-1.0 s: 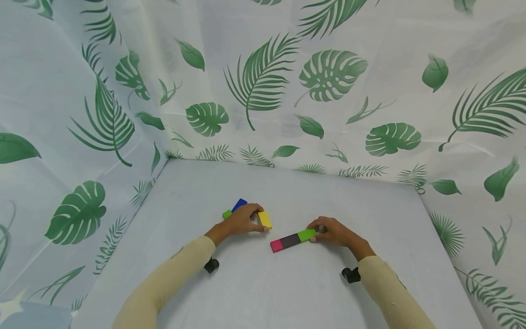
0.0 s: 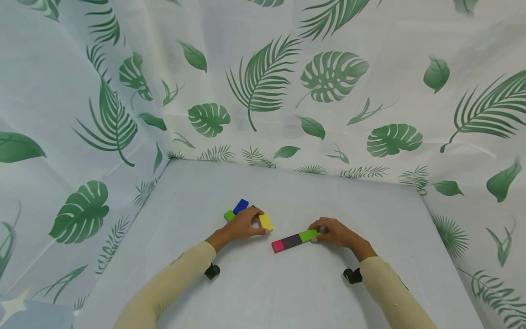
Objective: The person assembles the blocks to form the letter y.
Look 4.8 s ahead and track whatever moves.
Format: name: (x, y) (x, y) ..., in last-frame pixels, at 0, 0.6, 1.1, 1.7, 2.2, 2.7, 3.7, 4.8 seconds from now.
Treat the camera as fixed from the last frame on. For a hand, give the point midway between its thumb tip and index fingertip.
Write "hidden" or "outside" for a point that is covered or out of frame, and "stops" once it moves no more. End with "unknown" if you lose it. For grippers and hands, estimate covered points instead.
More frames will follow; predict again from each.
yellow block: (265, 222) (266, 223) (266, 225) (268, 226) (269, 227) (271, 228) stops

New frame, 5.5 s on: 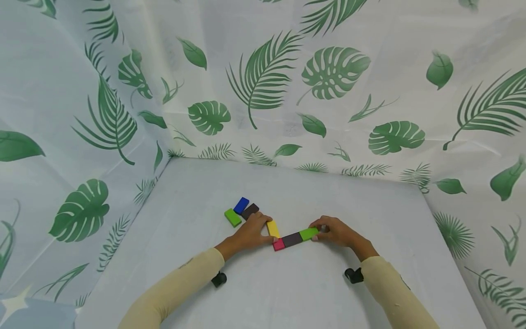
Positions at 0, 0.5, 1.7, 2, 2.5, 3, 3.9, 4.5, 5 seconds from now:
left hand: (283, 229) (282, 229) (273, 218) (264, 214) (261, 211) (261, 212) (263, 214) (262, 208) (263, 206)

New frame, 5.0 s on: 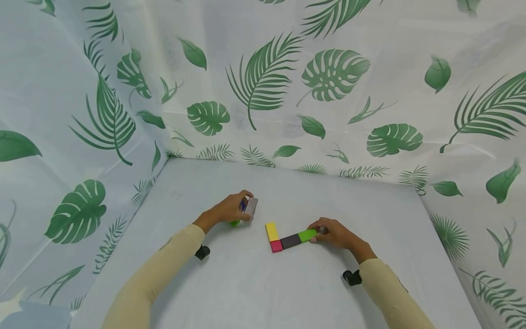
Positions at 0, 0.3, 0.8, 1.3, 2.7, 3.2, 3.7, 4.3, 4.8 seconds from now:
dark brown block: (251, 207) (251, 206) (253, 205) (253, 204) (258, 206) (259, 207) stops

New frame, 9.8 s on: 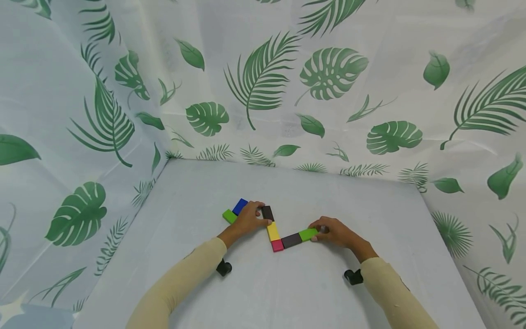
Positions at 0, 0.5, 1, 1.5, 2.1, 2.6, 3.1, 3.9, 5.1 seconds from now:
left hand: (277, 212) (277, 213) (277, 213) (277, 213) (277, 213) (277, 213) (276, 212) (259, 211) (239, 219)

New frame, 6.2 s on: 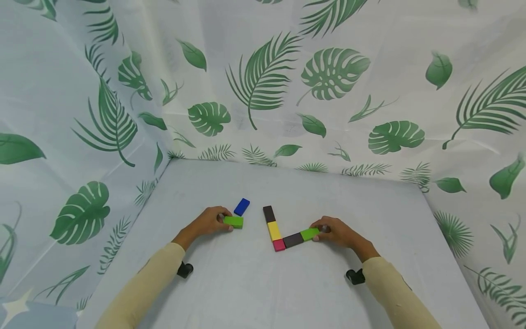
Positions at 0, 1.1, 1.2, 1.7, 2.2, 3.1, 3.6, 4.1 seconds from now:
lime green block: (233, 222) (233, 219) (233, 220) (236, 226) (241, 232) (247, 238) (249, 241) (253, 244)
left hand: (241, 222) (240, 220) (240, 222) (241, 228) (246, 233) (253, 239) (254, 241) (258, 244)

